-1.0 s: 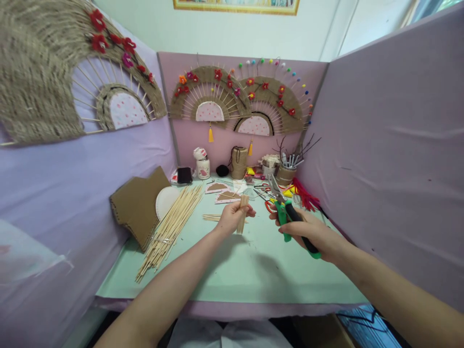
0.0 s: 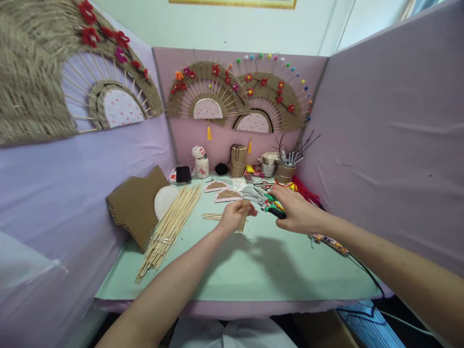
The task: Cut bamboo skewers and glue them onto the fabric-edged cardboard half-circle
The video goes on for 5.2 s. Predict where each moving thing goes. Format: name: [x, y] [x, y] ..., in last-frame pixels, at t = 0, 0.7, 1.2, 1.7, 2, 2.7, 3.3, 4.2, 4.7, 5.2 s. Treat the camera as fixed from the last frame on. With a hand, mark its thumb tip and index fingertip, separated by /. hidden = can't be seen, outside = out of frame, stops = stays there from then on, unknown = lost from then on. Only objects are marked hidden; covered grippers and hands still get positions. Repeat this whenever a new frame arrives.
green-handled pruning shears: [270, 204] [271, 204] [270, 202] [270, 203] [269, 203] [278, 199] [272, 216] [264, 216] [269, 220] [269, 220]
bunch of short bamboo skewers: [243, 216] [243, 216] [244, 215] [245, 216] [245, 216] [246, 213] [232, 191] [229, 210] [237, 205] [230, 195]
few loose short bamboo skewers: [212, 217] [212, 217] [212, 217] [212, 217] [212, 217] [212, 217] [212, 217] [240, 212] hidden hidden
left hand: [253, 206]/[252, 208] [254, 206]/[253, 208] [254, 205]/[253, 208] [255, 205]/[253, 209] [257, 206]/[255, 211] [257, 205]/[254, 208] [236, 198]/[237, 202] [229, 209]/[230, 213] [242, 218]/[242, 222] [233, 207]/[232, 214]
right hand: [280, 218]/[267, 197] [281, 216]/[269, 202] [281, 213]/[275, 206] [279, 212]/[274, 205] [281, 214]/[273, 206] [281, 211]/[276, 199] [271, 227]/[275, 216] [260, 219]/[267, 209] [229, 204]/[227, 199] [232, 191]/[230, 188]

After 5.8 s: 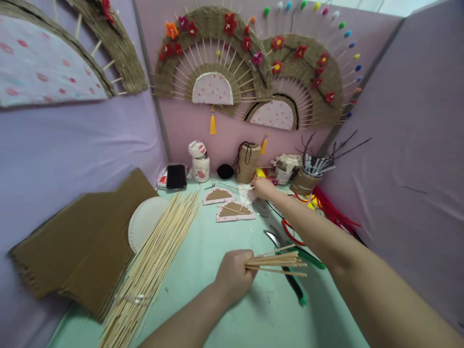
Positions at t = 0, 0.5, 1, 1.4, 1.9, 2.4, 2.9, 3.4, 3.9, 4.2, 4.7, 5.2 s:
bunch of short bamboo skewers: [267, 262] [273, 269] [267, 261] [266, 259] [266, 264] [266, 263] [258, 251] [238, 236] [238, 242] [239, 241] [238, 237] [236, 242]
small bamboo offcut: [233, 209] [233, 209] [233, 209] [233, 209] [233, 209] [233, 209] [235, 177] hidden hidden hidden hidden hidden
left hand: [257, 262]/[246, 271] [261, 259]/[250, 271] [255, 253]/[245, 265] [252, 257]/[243, 266] [253, 256]/[244, 267] [253, 255]/[244, 267] [246, 256]/[241, 263] [230, 242]/[222, 242] [228, 250]/[224, 244] [227, 244]/[233, 241] [227, 239]/[231, 237] [222, 243]/[226, 244]
right hand: [247, 186]/[248, 182] [241, 175]/[243, 174] [242, 183]/[246, 181] [235, 209]/[236, 205] [242, 201]/[245, 197] [247, 200]/[247, 202] [237, 194]/[237, 187] [289, 220]/[284, 217] [274, 247]/[269, 241] [255, 280]/[252, 277] [268, 255]/[268, 261] [240, 208]/[244, 202]

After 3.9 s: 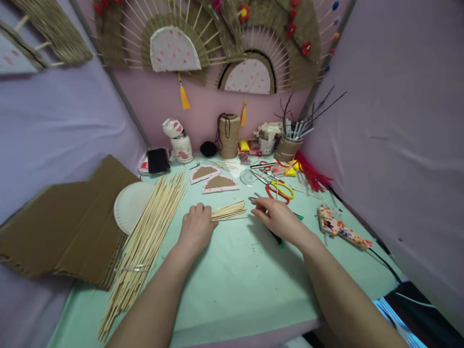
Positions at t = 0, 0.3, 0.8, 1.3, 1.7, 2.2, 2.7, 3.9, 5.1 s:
bunch of short bamboo skewers: [223, 212] [224, 211] [223, 208] [222, 213] [220, 211] [209, 200] [221, 189] [217, 195] [217, 195]
fabric-edged cardboard half-circle: [220, 184] [220, 184] [220, 184] [219, 184] [224, 175] [240, 241] [242, 241] [238, 244] [249, 260]
floral hot glue gun: [339, 228] [339, 228] [339, 228] [339, 228] [339, 228] [339, 228] [339, 228] [339, 228] [365, 225]
single short bamboo skewer: hidden hidden hidden hidden hidden hidden hidden [222, 198] [236, 220]
left hand: [214, 220]/[210, 216] [212, 216]/[218, 212] [212, 211]/[217, 209] [209, 215]/[214, 216] [205, 216]/[210, 215] [192, 213]/[200, 212] [208, 195]/[212, 192] [231, 201]/[223, 204] [241, 218]/[237, 210]
right hand: [253, 210]/[250, 206] [238, 239]/[236, 238] [249, 218]/[250, 223] [223, 183]/[227, 176] [231, 171]/[234, 165] [251, 228]/[249, 222] [247, 216]/[245, 214] [250, 264]/[238, 232] [359, 237]/[352, 235]

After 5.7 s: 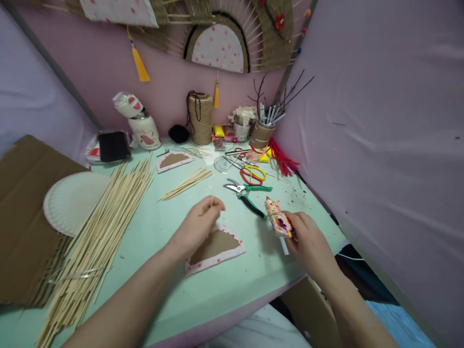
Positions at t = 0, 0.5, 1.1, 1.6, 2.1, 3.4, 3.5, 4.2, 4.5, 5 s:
floral hot glue gun: [279, 220] [281, 226] [308, 231] [241, 230] [231, 229] [226, 229] [226, 229] [225, 224] [224, 223] [228, 214]
single short bamboo skewer: [221, 211] [238, 214] [224, 245] [193, 204] [198, 220] [198, 223] [198, 223] [198, 220] stops
left hand: [223, 210]/[224, 211] [258, 223]/[255, 228] [233, 219]/[241, 232] [202, 206]/[207, 213] [205, 221]/[199, 234] [205, 224]/[200, 236] stops
right hand: [285, 229]/[280, 216] [291, 234]/[282, 220] [300, 243]/[295, 233] [241, 245]/[256, 260] [230, 246]/[254, 259] [225, 242]/[252, 257] [225, 242]/[252, 256] [225, 237]/[249, 251] [224, 236]/[251, 251] [226, 228]/[250, 246]

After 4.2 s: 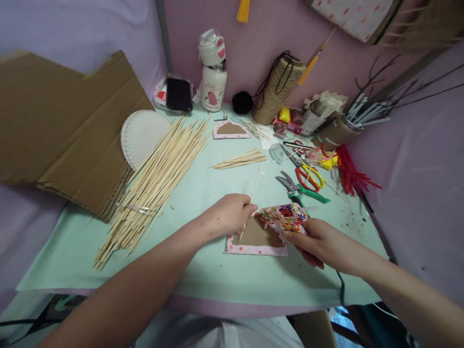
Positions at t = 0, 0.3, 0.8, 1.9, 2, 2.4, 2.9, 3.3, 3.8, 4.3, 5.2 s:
floral hot glue gun: [286, 218] [285, 217] [293, 210] [363, 240] [363, 240] [364, 239] [364, 232] [353, 234] [359, 238] stops
single short bamboo skewer: [252, 201] [250, 200] [251, 197] [256, 188] stops
left hand: [255, 207]/[247, 217] [254, 206]/[246, 217] [257, 208]/[247, 215] [262, 186]/[257, 194] [262, 187]/[257, 194] [261, 188]/[257, 195] [263, 189]/[256, 199] [260, 189]/[252, 197] stops
right hand: [280, 231]/[308, 258] [279, 230]/[309, 259] [285, 223]/[311, 254] [348, 245]/[359, 278] [348, 245]/[359, 277] [346, 244]/[359, 274] [357, 242]/[353, 240] [355, 240]/[371, 226] [271, 254]/[270, 227] [267, 251]/[267, 231] [255, 175]/[254, 182]

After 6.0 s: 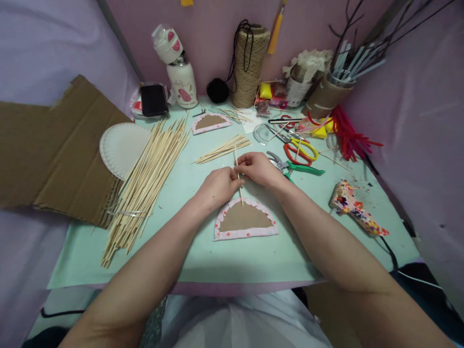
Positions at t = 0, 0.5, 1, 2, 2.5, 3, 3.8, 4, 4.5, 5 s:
left hand: [242, 183]/[236, 185] [240, 228]/[237, 200] [239, 227]/[237, 201] [240, 227]/[244, 193] [240, 227]/[246, 192] [242, 227]/[246, 191] [242, 228]/[246, 190] [242, 227]/[246, 190] [242, 227]/[246, 192] [244, 227]/[248, 194]

